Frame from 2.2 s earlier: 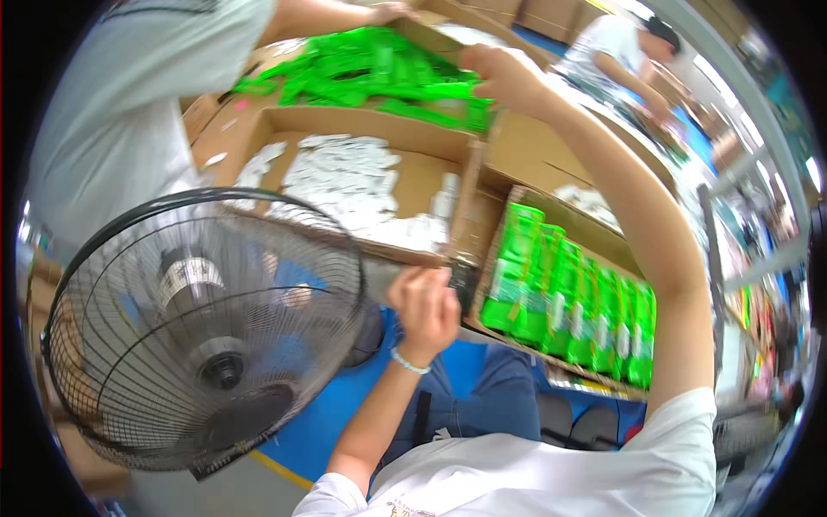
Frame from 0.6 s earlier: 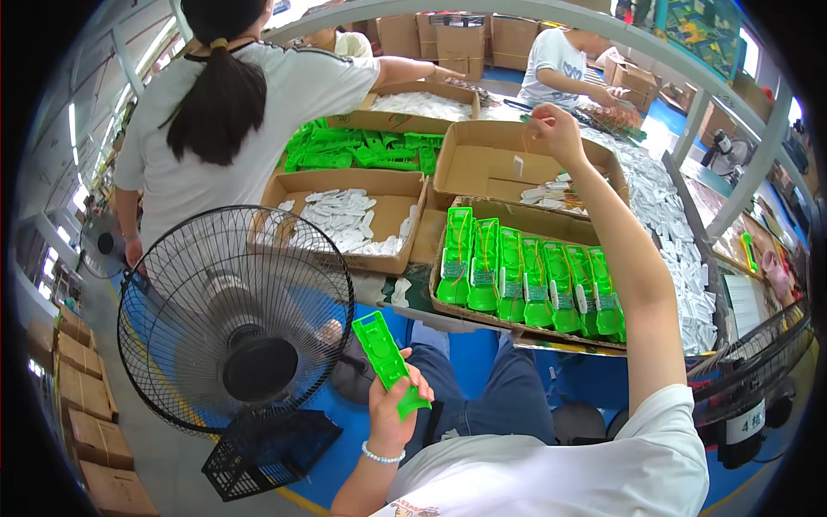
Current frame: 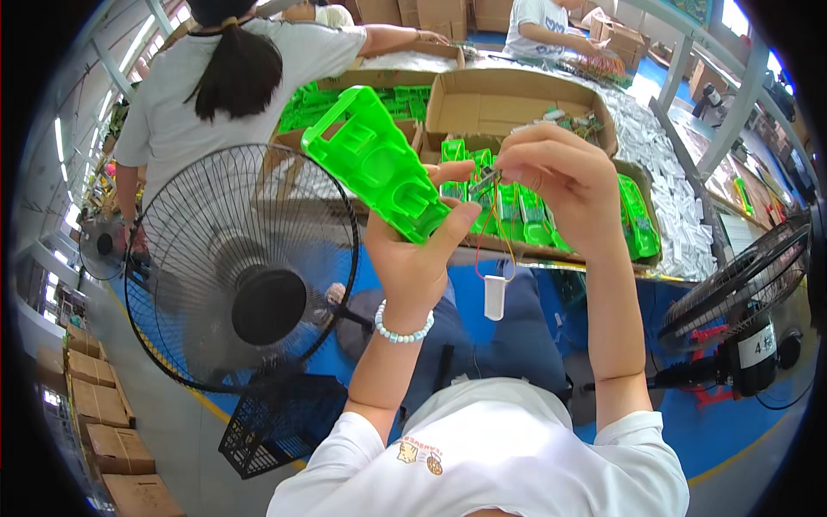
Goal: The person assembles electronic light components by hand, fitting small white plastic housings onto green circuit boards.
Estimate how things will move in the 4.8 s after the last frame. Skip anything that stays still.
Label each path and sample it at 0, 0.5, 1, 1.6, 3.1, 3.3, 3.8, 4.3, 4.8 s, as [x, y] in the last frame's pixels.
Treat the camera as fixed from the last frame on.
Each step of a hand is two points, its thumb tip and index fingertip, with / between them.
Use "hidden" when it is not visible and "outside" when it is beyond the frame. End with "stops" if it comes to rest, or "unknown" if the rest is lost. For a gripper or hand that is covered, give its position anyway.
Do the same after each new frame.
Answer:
green plastic housing shell: [377, 164] [395, 199] [444, 191] [470, 207] [488, 215] [484, 214] [493, 216] [498, 216] [504, 219]
green circuit board with wires: [485, 185] [490, 224] [490, 226] [473, 244] [487, 250] [484, 250] [491, 255] [497, 251] [495, 259]
left hand: [468, 206]/[424, 171] [480, 233]/[444, 202] [424, 196]/[443, 183] [457, 237]/[453, 202] [490, 244]/[476, 209] [490, 246]/[474, 208] [497, 249]/[479, 210] [490, 245]/[483, 207] [477, 257]/[478, 216]
right hand: [514, 169]/[504, 156] [514, 221]/[504, 208] [507, 221]/[503, 210] [487, 236]/[490, 221] [504, 248]/[508, 232] [505, 248]/[506, 232] [513, 251]/[514, 237] [514, 248]/[515, 232] [499, 253]/[503, 215]

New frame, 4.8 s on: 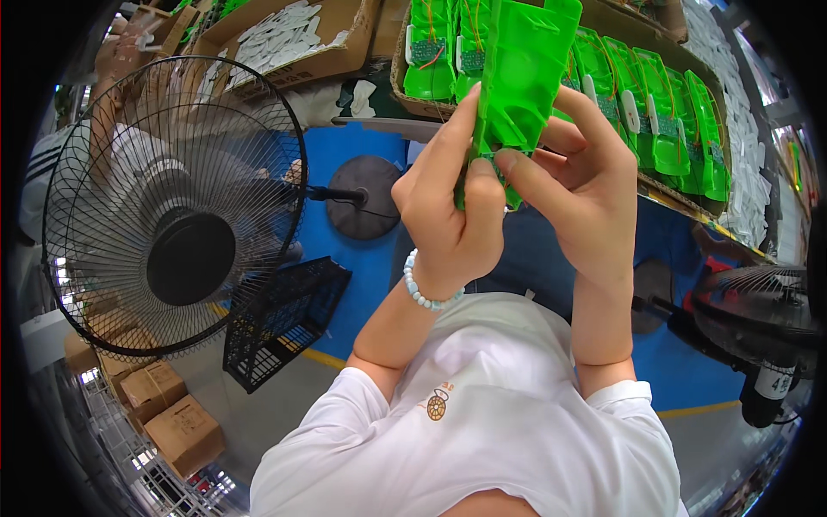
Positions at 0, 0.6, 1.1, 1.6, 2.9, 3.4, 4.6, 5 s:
green plastic housing shell: [519, 96] [516, 100] [523, 95] [495, 100] [418, 88] [537, 147] [522, 185] [450, 131]
green circuit board with wires: [498, 165] [486, 168] [488, 173] [485, 149] [437, 118] [523, 212] [503, 241] [458, 201]
left hand: [465, 158]/[469, 86] [470, 161]/[468, 95] [467, 175]/[460, 99] [457, 142]/[460, 87] [394, 109]/[409, 59] [504, 160]/[520, 127] [491, 199]/[489, 164] [408, 159]/[440, 110]
right hand: [506, 158]/[518, 87] [497, 157]/[505, 95] [495, 165]/[508, 87] [497, 137]/[494, 84] [561, 157]/[568, 137] [592, 107]/[606, 67] [539, 185]/[521, 148] [456, 123]/[445, 45]

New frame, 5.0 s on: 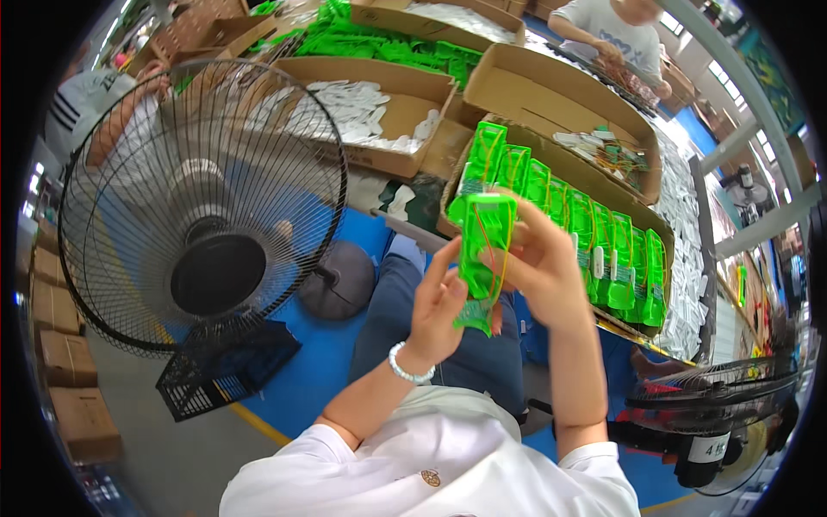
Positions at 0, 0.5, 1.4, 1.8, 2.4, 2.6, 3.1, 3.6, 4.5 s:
green plastic housing shell: [483, 261] [393, 266] [431, 237] [473, 266] [492, 264] [485, 267] [488, 266] [498, 278] [461, 255]
green circuit board with wires: [474, 310] [387, 307] [432, 272] [468, 296] hidden hidden hidden hidden [464, 287]
white oval plastic cover: hidden hidden [474, 284] [487, 299] [494, 294] [492, 294] [489, 298] [495, 304] [445, 275]
left hand: [453, 273]/[475, 243] [377, 283]/[408, 265] [422, 226]/[427, 182] [469, 255]/[470, 221] [471, 268]/[473, 229] [463, 264]/[470, 225] [467, 269]/[474, 227] [478, 270]/[492, 240] [426, 242]/[465, 231]
right hand: [493, 259]/[497, 199] [380, 129]/[397, 121] [500, 278]/[500, 248] [493, 297]/[498, 276] [492, 293]/[500, 275] [492, 292]/[495, 284] [488, 291]/[489, 291] [492, 316]/[499, 297] [481, 318]/[499, 294]

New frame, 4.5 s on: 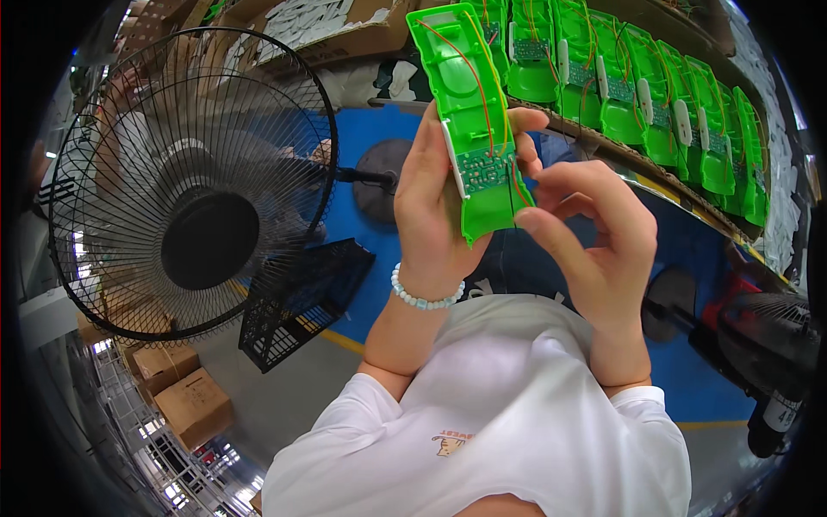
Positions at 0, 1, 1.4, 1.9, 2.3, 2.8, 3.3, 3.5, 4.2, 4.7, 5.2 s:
green plastic housing shell: [472, 123] [479, 108] [536, 96] [570, 37] [538, 24] [524, 14] stops
green circuit board with wires: [485, 169] [522, 176] [574, 160] [579, 65] [541, 42] [526, 38] stops
white oval plastic cover: [454, 158] [491, 181] [547, 162] [558, 55] [522, 27] [498, 26] stops
green plastic housing shell: hidden hidden hidden hidden hidden hidden hidden hidden [479, 81] [434, 273] [460, 217]
left hand: [418, 118]/[476, 89] [459, 151]/[469, 95] [490, 173]/[475, 105] [441, 164]/[449, 134] [431, 101]/[435, 74] [425, 57]/[411, 29] [439, 67]/[426, 39] [445, 67]/[429, 38] [504, 150]/[530, 40] [444, 276]/[446, 248] [475, 228]/[479, 189]
right hand: [523, 213]/[543, 174] [502, 220]/[548, 146] [557, 192]/[596, 138] [563, 84]/[595, 45] [551, 63]/[566, 42] outside outside outside outside outside unknown

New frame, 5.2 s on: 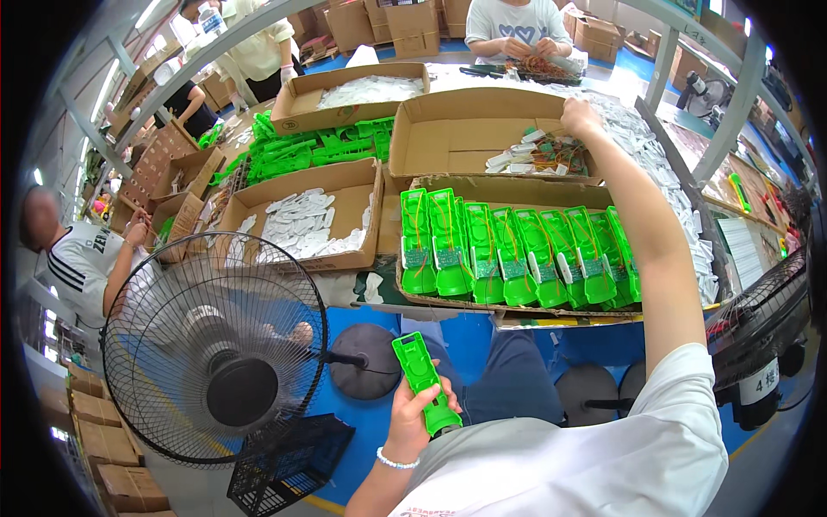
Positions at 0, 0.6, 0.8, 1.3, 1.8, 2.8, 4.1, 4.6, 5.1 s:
green plastic housing shell: [425, 384] [428, 408] [416, 399] [409, 383] [325, 282] [357, 319] [434, 280] [438, 284] [461, 290]
green circuit board with wires: hidden hidden [518, 60] [521, 68] [499, 144] [474, 291] [443, 332] [447, 338] [467, 341]
left hand: [436, 389]/[436, 363] [439, 413]/[439, 390] [428, 402]/[427, 379] [426, 391]/[417, 359] [432, 298]/[359, 241] [459, 311]/[400, 272] [421, 329]/[400, 267] [422, 342]/[406, 283] [440, 334]/[425, 278]
right hand: [570, 118]/[570, 112] [574, 97]/[571, 95] [533, 58]/[531, 49] [528, 68]/[525, 64] [528, 139]/[520, 127] [505, 288]/[494, 272] [461, 324]/[464, 304] [466, 326]/[472, 306] [487, 333]/[481, 297]

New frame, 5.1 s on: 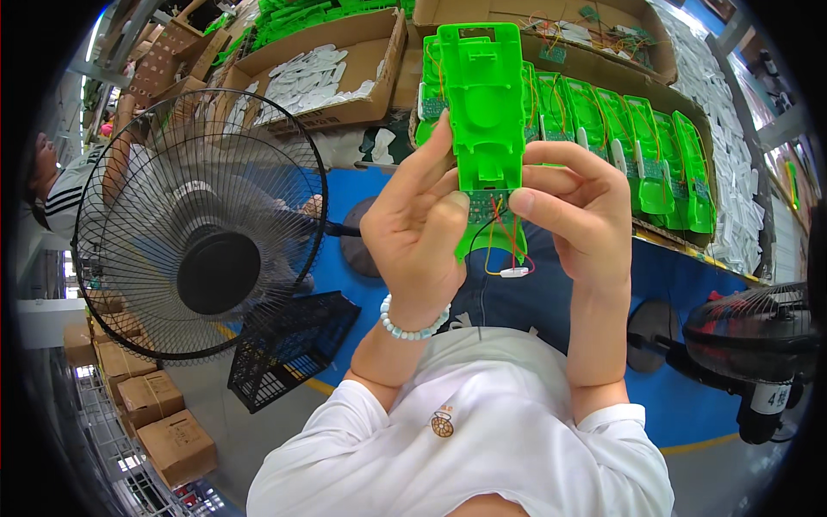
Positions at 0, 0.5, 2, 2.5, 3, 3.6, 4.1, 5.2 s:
green plastic housing shell: [487, 136] [493, 131] [491, 153] [481, 151] [461, 137] [420, 139] [487, 214] [474, 234]
green circuit board with wires: [488, 207] [491, 204] [501, 218] [478, 213] [486, 196] [445, 193] [476, 269] [462, 287]
left hand: [453, 193]/[437, 114] [463, 194]/[449, 116] [479, 209]/[448, 133] [491, 204]/[441, 119] [480, 175]/[421, 75] [426, 156]/[406, 101] [480, 243]/[474, 179] [443, 223]/[469, 227]
right hand: [518, 201]/[514, 153] [495, 199]/[494, 142] [517, 214]/[512, 170] [508, 210]/[505, 171] [542, 228]/[539, 173] [554, 203]/[557, 170] [527, 189]/[529, 160] [499, 236]/[477, 189]

